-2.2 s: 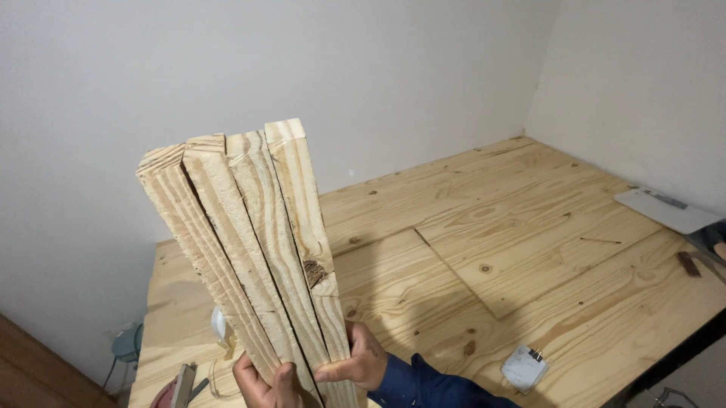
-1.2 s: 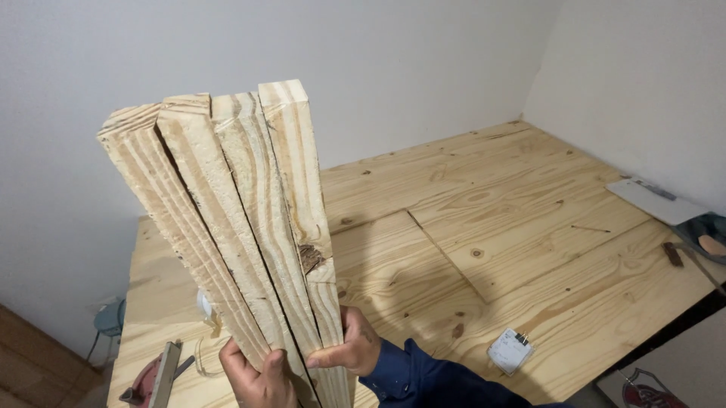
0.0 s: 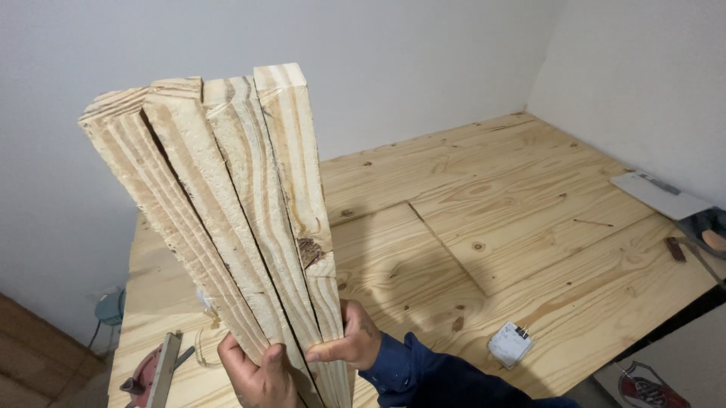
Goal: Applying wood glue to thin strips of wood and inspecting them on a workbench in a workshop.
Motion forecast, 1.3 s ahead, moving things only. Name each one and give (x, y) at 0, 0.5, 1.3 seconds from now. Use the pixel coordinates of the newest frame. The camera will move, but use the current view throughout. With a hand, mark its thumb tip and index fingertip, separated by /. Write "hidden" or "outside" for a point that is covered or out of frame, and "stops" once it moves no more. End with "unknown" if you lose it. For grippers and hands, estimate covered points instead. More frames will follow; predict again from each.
bundle of pine wood strips: (247, 238) (249, 239) (254, 251)
left hand: (273, 345)/(248, 331) (274, 344)/(248, 329) (304, 331)/(236, 312)

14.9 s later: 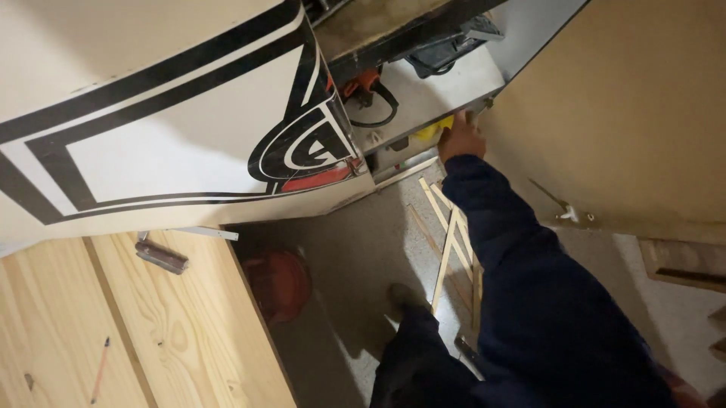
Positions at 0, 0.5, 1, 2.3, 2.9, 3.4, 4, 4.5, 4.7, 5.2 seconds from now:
yellow glue bottle: (446, 122) (453, 118) (375, 312) outside outside outside outside outside stops
left hand: outside (216, 241)/(223, 248) (267, 331)/(267, 313) outside outside outside outside outside outside outside
right hand: (447, 129)/(460, 106) (448, 129)/(477, 106) (393, 315)/(392, 280) outside outside outside outside outside outside outside

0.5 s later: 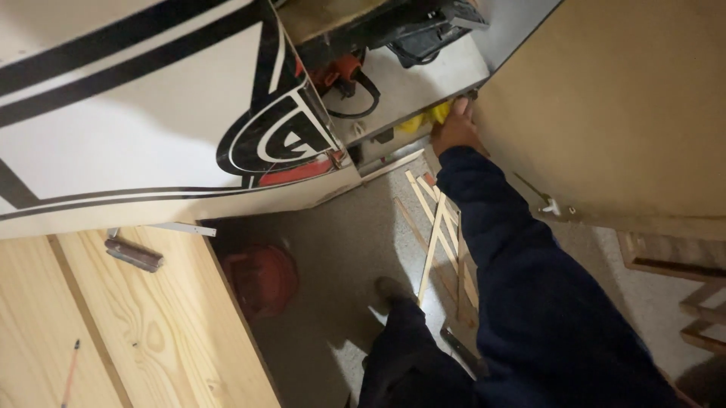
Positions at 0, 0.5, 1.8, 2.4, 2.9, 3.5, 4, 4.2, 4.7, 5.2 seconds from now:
yellow glue bottle: (440, 112) (360, 313) outside outside outside outside outside outside outside outside
left hand: (195, 241)/(202, 247) (250, 332)/(250, 313) outside outside outside outside outside outside outside outside
right hand: (436, 123)/(464, 100) (379, 316)/(378, 279) outside outside outside outside outside outside outside outside

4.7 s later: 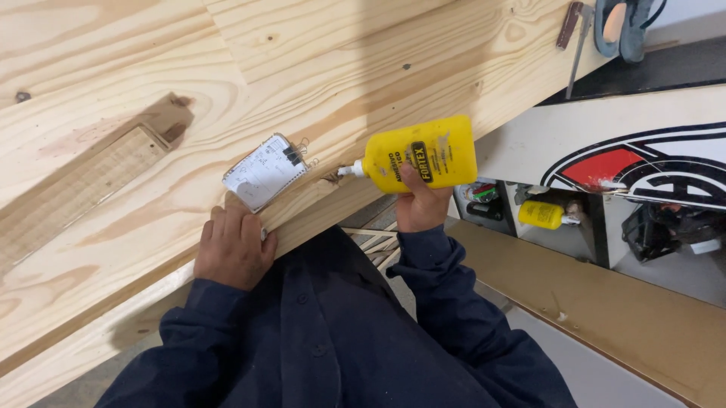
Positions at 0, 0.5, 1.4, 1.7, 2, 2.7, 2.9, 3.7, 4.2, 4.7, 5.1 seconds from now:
yellow glue bottle: (417, 155) (417, 156) (420, 159) (415, 161) (405, 164) (398, 166) (400, 166) (406, 165) (407, 164) (415, 158) (417, 159)
right hand: (401, 165)/(437, 137) (400, 167)/(436, 141) (397, 170)/(440, 141) (393, 173)/(431, 143) (380, 179)/(419, 145) (374, 184)/(406, 150) (373, 184)/(407, 149) (382, 181)/(417, 147) (380, 183)/(417, 149) (388, 176)/(424, 143) (389, 174)/(428, 143)

